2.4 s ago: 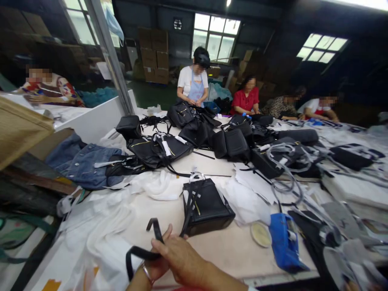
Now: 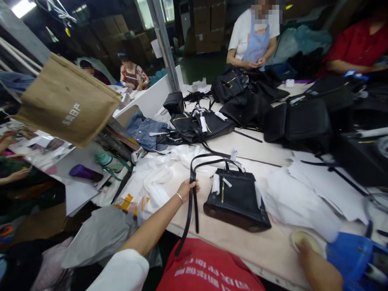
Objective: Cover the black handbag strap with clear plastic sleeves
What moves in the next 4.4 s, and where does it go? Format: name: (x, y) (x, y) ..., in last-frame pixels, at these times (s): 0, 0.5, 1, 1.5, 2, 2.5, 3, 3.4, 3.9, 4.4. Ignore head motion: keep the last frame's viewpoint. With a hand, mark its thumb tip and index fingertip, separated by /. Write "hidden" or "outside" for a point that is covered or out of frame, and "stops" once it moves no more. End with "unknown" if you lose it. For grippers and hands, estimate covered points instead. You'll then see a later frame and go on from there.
left hand: (197, 183)/(198, 182) (181, 191)/(183, 188) (165, 199)/(168, 196) (168, 193)/(168, 195) (171, 192)/(175, 189) (167, 196)/(165, 195) (168, 195)/(168, 195) (169, 199)/(168, 199) (166, 194)/(165, 195) (163, 198)/(163, 198)
right hand: (303, 249)/(302, 244) (310, 253)/(315, 257) (290, 250)/(289, 257) (178, 202)/(180, 203) (175, 195)/(176, 198) (173, 195)/(174, 196) (171, 192)/(173, 196) (172, 196)/(173, 201) (172, 198)/(175, 200) (172, 204)/(173, 203)

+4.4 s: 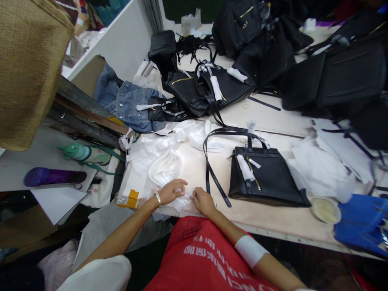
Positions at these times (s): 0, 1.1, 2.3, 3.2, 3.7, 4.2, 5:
clear plastic sleeve: (181, 201) (185, 200) (182, 198) (189, 193) (194, 191) stops
left hand: (186, 195)/(185, 195) (196, 195)/(194, 196) (190, 191)/(190, 190) (197, 186)/(197, 187) (201, 186)/(201, 187) (199, 183)/(199, 184) (200, 183)/(200, 184)
right hand: (194, 197)/(194, 196) (198, 187)/(199, 194) (210, 181)/(212, 182) (210, 181)/(212, 184) (210, 181)/(211, 186) (209, 185)/(210, 188) (209, 182)/(210, 182)

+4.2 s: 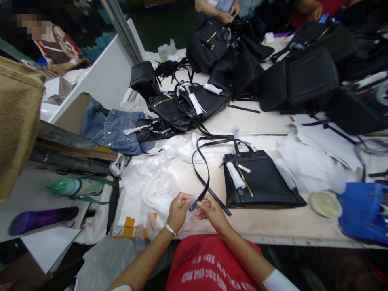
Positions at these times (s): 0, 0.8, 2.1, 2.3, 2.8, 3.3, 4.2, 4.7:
clear plastic sleeve: (187, 212) (187, 209) (192, 202) (190, 205) (182, 207) (179, 212) (184, 208) (189, 207)
right hand: (199, 202)/(202, 203) (199, 198)/(201, 197) (203, 190)/(204, 188) (208, 197)/(206, 194) (218, 206)/(214, 202) (211, 191)/(213, 192) (207, 194)/(209, 195) (211, 191)/(213, 193)

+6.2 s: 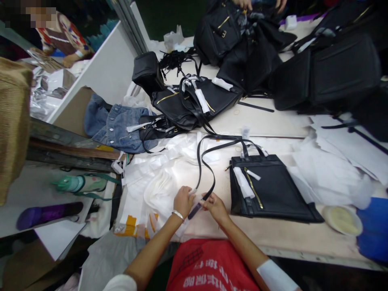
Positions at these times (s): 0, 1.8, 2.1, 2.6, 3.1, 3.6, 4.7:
black handbag with long straps: (270, 188) (288, 217) (347, 266) (351, 280) (320, 255) (309, 254) (330, 250)
clear plastic sleeve: (185, 221) outside outside outside outside outside (223, 282)
right hand: (201, 201)/(203, 197) (311, 267)/(303, 248) (261, 277)/(250, 246) outside/(233, 271) (235, 259)/(227, 242) (218, 269)/(212, 245) (238, 240)/(222, 228)

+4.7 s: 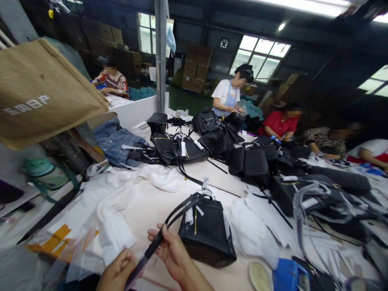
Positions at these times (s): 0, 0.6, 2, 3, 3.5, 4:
black handbag with long straps: (206, 229) (207, 227) (211, 222) (208, 227) stops
clear plastic sleeve: (138, 268) (152, 255) (171, 234) (175, 225) (174, 226) (176, 222)
left hand: (140, 257)/(135, 271) (159, 237)/(156, 245) (190, 196)/(188, 198) (200, 192)/(201, 195) (200, 193)/(199, 195) (201, 193)/(202, 199)
right hand: (164, 229)/(158, 228) (162, 237)/(158, 238) (194, 197)/(193, 197) (203, 196)/(199, 193) stops

